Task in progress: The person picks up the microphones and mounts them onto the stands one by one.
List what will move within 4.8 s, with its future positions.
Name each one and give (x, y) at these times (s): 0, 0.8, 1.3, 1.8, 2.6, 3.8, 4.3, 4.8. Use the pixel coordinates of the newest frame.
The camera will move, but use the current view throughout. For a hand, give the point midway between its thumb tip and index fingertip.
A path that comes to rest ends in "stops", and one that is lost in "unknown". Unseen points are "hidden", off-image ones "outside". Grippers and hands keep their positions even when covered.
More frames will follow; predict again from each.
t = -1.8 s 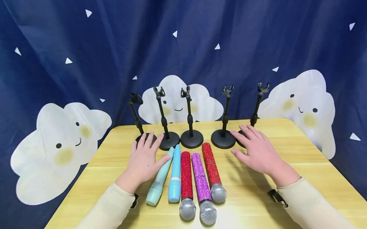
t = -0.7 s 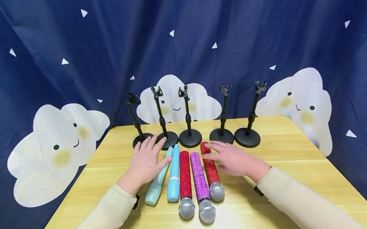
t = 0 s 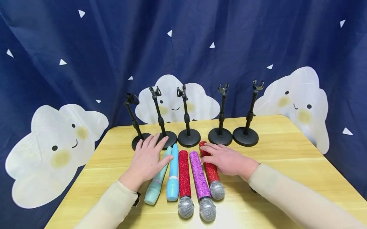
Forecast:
red glitter microphone: (211, 172) (227, 159) (258, 137) (279, 124) (286, 121) (268, 112) (245, 107) (232, 99)
black microphone stand: (250, 116) (250, 116) (250, 116) (250, 116) (251, 115) (240, 132) (226, 143) (220, 149)
left hand: (169, 147) (201, 137) (229, 121) (242, 106) (256, 103) (243, 125) (229, 137) (224, 142)
right hand: (207, 164) (224, 157) (255, 138) (273, 128) (280, 126) (260, 115) (238, 111) (225, 102)

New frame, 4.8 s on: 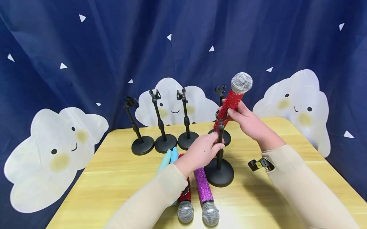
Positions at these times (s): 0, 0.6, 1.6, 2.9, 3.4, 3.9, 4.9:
red glitter microphone: (232, 102) (221, 101) (219, 100) (220, 110) stops
right hand: (224, 105) (215, 107) (211, 113) (210, 120) (208, 120) (210, 117) (216, 170)

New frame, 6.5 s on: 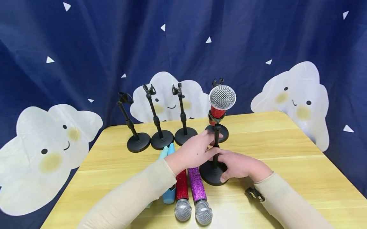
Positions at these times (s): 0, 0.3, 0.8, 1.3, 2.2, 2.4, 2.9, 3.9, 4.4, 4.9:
left hand: (221, 145) (221, 145) (220, 146) (219, 147) (219, 147) stops

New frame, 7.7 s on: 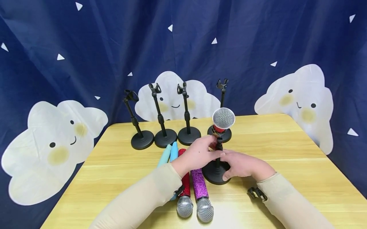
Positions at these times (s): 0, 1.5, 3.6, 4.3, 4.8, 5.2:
red glitter microphone: (222, 122) (222, 122) (262, 99) (259, 91) stops
black microphone stand: (218, 157) (218, 157) (253, 126) (251, 117) stops
left hand: (222, 150) (217, 159) (251, 158) (248, 144) (248, 142) (247, 141)
right hand: (221, 173) (220, 173) (253, 152) unknown

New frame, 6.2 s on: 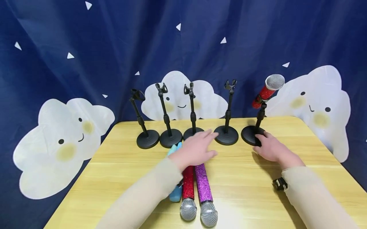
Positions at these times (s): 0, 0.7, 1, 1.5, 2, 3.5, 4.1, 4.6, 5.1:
purple glitter microphone: (204, 189) (203, 189) (204, 188) (223, 174) (245, 148) (249, 126) (229, 112) (225, 99) (213, 104)
black microphone stand: (228, 114) (228, 114) (228, 114) (228, 114) (228, 114) (221, 138) (213, 159) stops
left hand: (218, 143) (167, 145) (168, 143) (191, 130) (223, 112) (227, 130) (219, 153) stops
right hand: (254, 140) (198, 179) (201, 181) (222, 167) (242, 149) (243, 132) (223, 118) (217, 100) (216, 106)

